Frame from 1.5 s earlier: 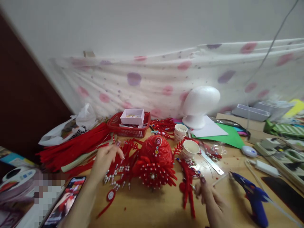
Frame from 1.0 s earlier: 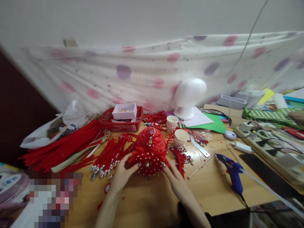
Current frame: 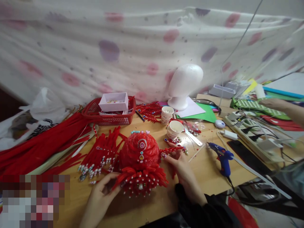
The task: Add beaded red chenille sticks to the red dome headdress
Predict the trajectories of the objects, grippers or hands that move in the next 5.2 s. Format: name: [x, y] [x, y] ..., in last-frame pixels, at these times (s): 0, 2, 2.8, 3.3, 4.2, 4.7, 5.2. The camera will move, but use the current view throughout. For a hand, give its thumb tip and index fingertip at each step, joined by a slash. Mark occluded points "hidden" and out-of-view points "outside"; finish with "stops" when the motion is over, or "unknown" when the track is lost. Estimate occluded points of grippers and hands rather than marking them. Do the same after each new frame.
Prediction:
red dome headdress: [140, 163] [142, 163] [143, 163] [142, 163] [149, 151] [155, 151] [151, 151]
right hand: [163, 153]/[167, 146] [176, 171]/[174, 167] [185, 166]/[188, 163] [168, 173]/[162, 171] [169, 170]/[165, 156] [170, 169]/[170, 161] [158, 169]/[165, 151]

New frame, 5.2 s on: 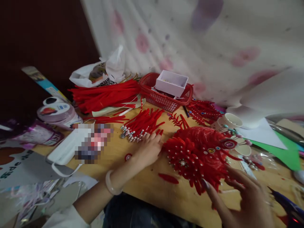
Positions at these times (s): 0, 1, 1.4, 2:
red chenille stick with round jewel: [128, 157] [128, 157] [119, 153] [135, 155]
left hand: [159, 149]/[163, 144] [117, 134]/[119, 134] [118, 151]/[117, 150] [139, 159]/[135, 151]

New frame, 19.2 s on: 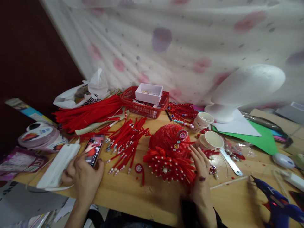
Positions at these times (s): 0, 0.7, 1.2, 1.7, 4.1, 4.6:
red dome headdress: [171, 153] [170, 152] [170, 153] [168, 151] [174, 148] [173, 146]
left hand: [100, 158]/[89, 152] [99, 157]/[90, 152] [98, 157]/[88, 151] [118, 170]/[124, 172] unknown
right hand: [202, 176]/[188, 148] [173, 170]/[186, 150] [173, 169]/[186, 150] [170, 168]/[183, 149] [167, 184]/[166, 174] [191, 151]/[192, 140]

